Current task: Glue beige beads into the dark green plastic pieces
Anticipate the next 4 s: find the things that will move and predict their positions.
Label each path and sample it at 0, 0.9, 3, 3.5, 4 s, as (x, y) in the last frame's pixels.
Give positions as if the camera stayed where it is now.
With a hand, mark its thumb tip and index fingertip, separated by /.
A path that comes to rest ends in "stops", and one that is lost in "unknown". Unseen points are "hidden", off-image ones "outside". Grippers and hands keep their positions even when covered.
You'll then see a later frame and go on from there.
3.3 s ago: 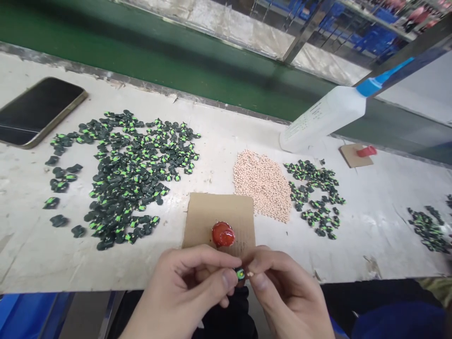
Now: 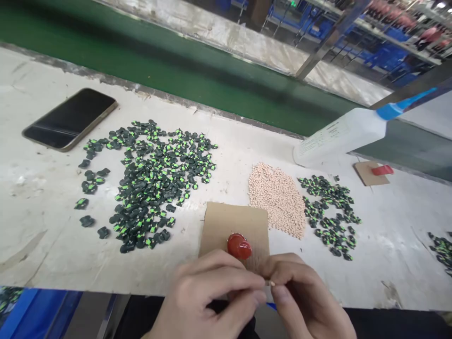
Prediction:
left hand: (228, 282)/(248, 290) (203, 257)/(219, 247) unknown

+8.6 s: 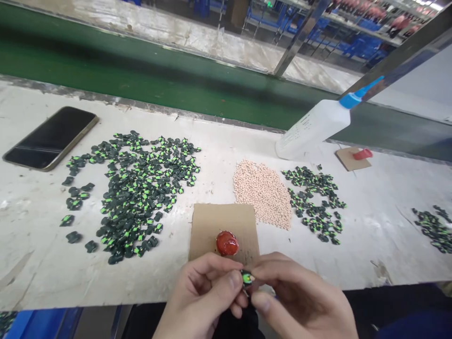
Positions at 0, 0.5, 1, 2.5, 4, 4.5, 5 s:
large pile of dark green plastic pieces: (138, 188) (138, 188) (151, 190) (156, 188) (141, 194) stops

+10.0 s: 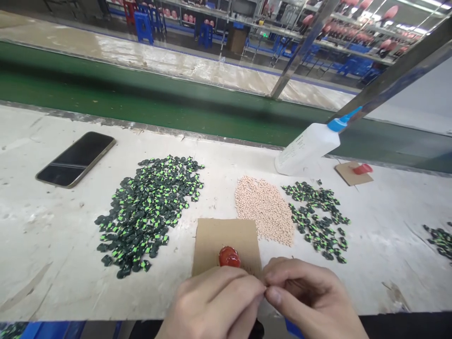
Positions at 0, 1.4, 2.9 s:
right hand: (243, 286)/(249, 286) (235, 293)/(235, 310) (250, 285)/(248, 290)

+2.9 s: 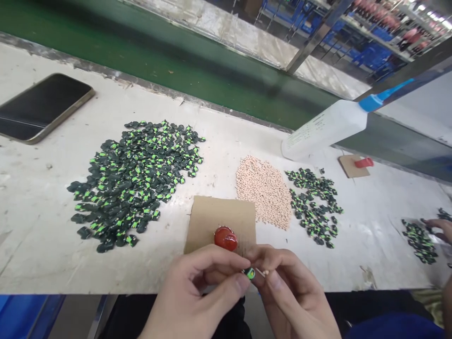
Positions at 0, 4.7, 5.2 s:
left hand: (233, 277)/(230, 270) (236, 314)/outside (222, 281)/(222, 304)

